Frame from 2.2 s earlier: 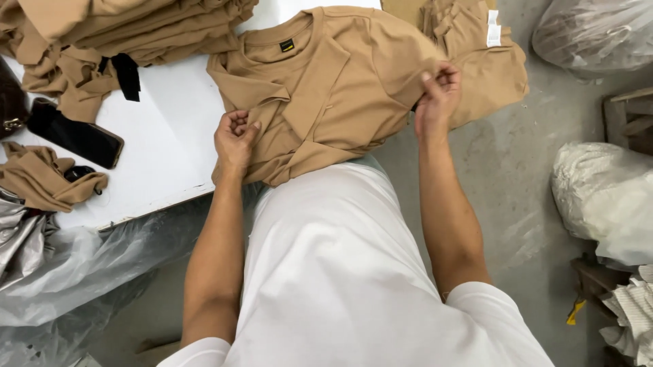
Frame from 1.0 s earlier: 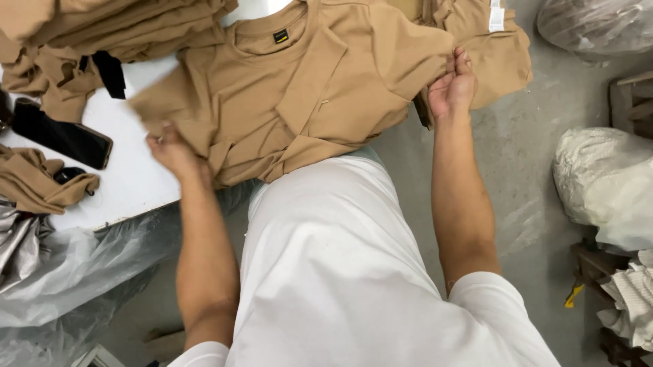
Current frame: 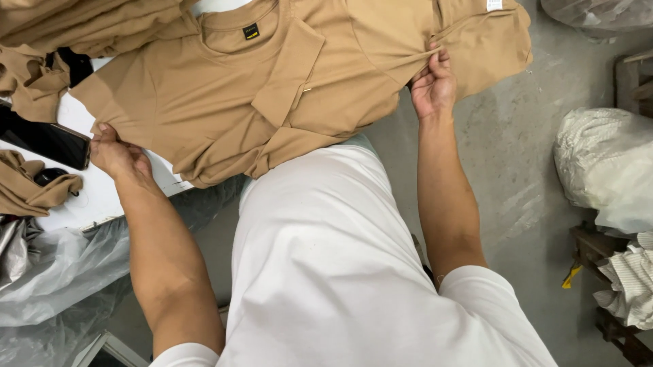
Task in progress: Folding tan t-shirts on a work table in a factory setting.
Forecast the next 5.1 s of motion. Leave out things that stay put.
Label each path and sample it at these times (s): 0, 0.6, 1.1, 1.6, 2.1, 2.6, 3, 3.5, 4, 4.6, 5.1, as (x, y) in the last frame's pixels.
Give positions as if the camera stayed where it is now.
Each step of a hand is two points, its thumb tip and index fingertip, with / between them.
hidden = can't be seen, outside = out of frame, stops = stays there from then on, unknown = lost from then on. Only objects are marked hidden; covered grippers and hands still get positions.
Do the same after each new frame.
tan t-shirt: (270, 94) (263, 87) (277, 85) (263, 85) (248, 83) (217, 105) (222, 100) (234, 91) (238, 98) stops
left hand: (106, 123)/(103, 125) (344, 23)/outside (319, 50)/outside (303, 69)/outside (224, 108)/(190, 86) (174, 124)/(146, 106) (143, 138)/(127, 126) (144, 133)/(123, 121) (136, 134)/(107, 130) (130, 137)/(102, 136) (129, 135)/(105, 132)
right hand: (432, 55)/(440, 46) (400, 78)/(401, 78) (392, 59)/(404, 55) (331, 58)/(318, 26) (319, 61)/(321, 13) (262, 100)/(264, 50) (267, 108)/(269, 49) (312, 72)/(332, 26) (307, 73)/(324, 21) (297, 51)/outside (320, 26)/outside

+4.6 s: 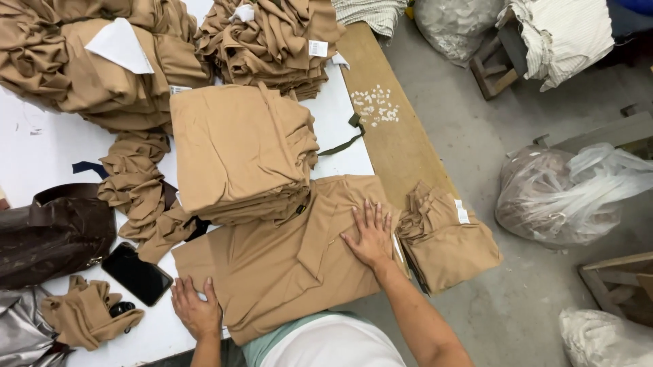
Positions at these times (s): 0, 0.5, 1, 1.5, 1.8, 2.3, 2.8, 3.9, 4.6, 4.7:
left hand: (207, 278)/(186, 275) (206, 276)/(187, 273) (206, 277)/(186, 273) (205, 278)/(186, 273) (205, 278)/(185, 273) (210, 278)/(185, 272) (209, 280)/(187, 272) (212, 285)/(191, 276) (198, 285)/(188, 291) (200, 287)/(194, 294)
right hand: (342, 233)/(354, 204) (360, 220)/(375, 197) (397, 211)/(398, 207) (412, 218)/(409, 213) (411, 217)/(410, 212) (399, 219)/(410, 214) (403, 222)/(414, 216) (413, 228)/(420, 215) (325, 251)/(329, 231) (311, 268)/(306, 244)

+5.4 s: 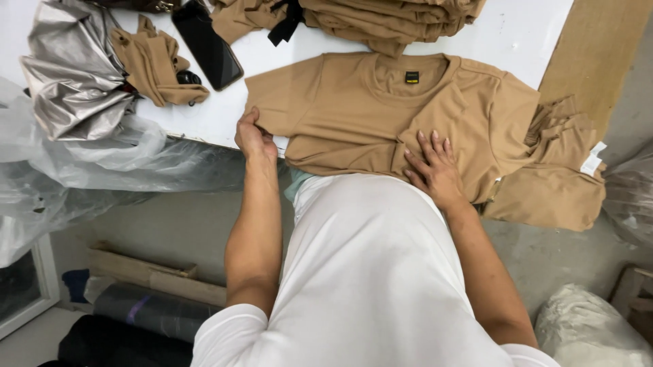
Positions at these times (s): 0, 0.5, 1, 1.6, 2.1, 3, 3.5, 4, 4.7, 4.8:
tan fabric cuff band: hidden hidden hidden hidden hidden hidden outside outside (419, 146) (416, 153)
left hand: (255, 108)/(249, 108) (324, 123)/(325, 118) (342, 135)/(344, 131) (314, 114)/(302, 91) (328, 101)/(310, 74) (276, 48)/(274, 49) outside outside (388, 136)/(391, 122) (385, 147)/(389, 133)
right hand: (403, 171)/(402, 151) (404, 172)/(403, 152) (405, 172)/(404, 152) (432, 145)/(450, 120) (433, 129)/(459, 101) (429, 165)/(445, 140) (436, 162)/(446, 139) (447, 158)/(450, 143) (464, 145)/(457, 152) (469, 146)/(459, 152)

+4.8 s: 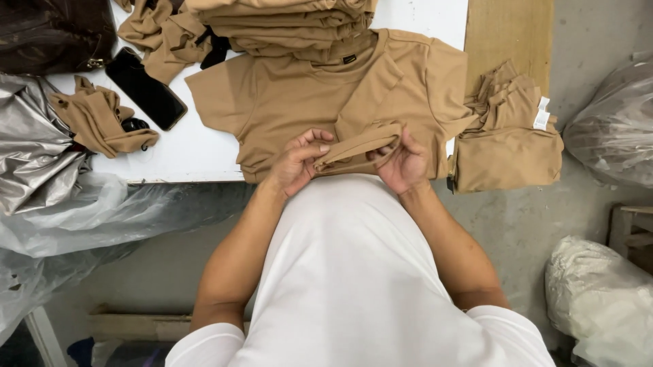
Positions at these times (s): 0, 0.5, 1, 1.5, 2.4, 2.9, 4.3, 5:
tan fabric cuff band: (357, 146) (360, 146) (336, 155) (334, 154) (441, 107) (446, 110) (456, 107) (452, 103)
left hand: (326, 147)/(327, 133) (329, 148)/(332, 137) (312, 155)/(308, 140) (311, 156)/(308, 135) (423, 88)/(427, 76) (429, 90)/(416, 87) (442, 71)/(446, 73) (419, 104)/(436, 88)
right hand: (404, 128)/(397, 136) (400, 143)/(393, 133) (361, 155)/(359, 143) (360, 154)/(360, 146) (459, 124)/(472, 112) (471, 119)/(474, 123) (470, 130)/(491, 112) (459, 123)/(494, 108)

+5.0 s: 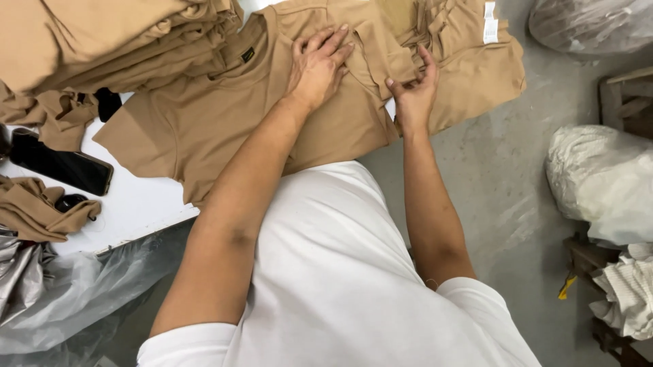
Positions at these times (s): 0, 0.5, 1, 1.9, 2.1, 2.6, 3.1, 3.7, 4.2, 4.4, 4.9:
tan fabric cuff band: hidden hidden hidden outside outside outside outside (254, 153) (264, 158) (282, 155) (303, 135)
small crumpled tan fabric piece: hidden hidden hidden hidden hidden hidden hidden hidden (288, 164) (282, 172) (168, 144)
bunch of tan fabric strips: (51, 114) (51, 114) outside outside outside (19, 102) stops
left hand: (342, 69)/(352, 45) (213, 95)/(210, 82) (15, 90)/(6, 70) outside outside outside outside (219, 154)/(211, 135) (221, 141)/(231, 145) (254, 150)/(262, 149) (148, 137)/(145, 142)
right hand: (391, 76)/(422, 47) (370, 86)/(376, 73) (316, 110)/(309, 107) (335, 96)/(330, 94) (310, 106)/(300, 104) (313, 121)/(305, 123) (304, 131)/(296, 130) (289, 130)/(285, 126) (283, 132)/(284, 139) (298, 121)/(297, 135) (319, 118)/(320, 129)

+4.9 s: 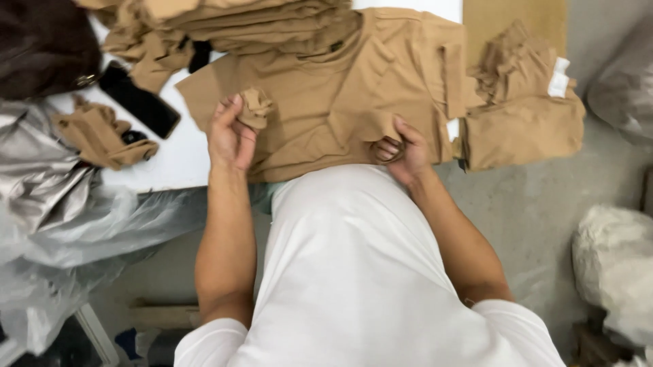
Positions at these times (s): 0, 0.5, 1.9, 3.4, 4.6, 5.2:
tan fabric cuff band: (375, 131) (391, 139) (374, 132) (453, 92) (398, 123) (403, 120)
small crumpled tan fabric piece: (254, 107) (172, 48) (172, 48) hidden hidden hidden
left hand: (240, 96)/(236, 99) (307, 111)/(314, 109) (337, 111)/(339, 116) (443, 62)/(456, 44) (368, 114)/(366, 98) (384, 106)/(384, 98)
right hand: (396, 119)/(393, 129) (414, 129)/(410, 144) (418, 142)/(415, 144) (459, 117)/(479, 116) (430, 151)/(441, 135) (423, 141)/(426, 140)

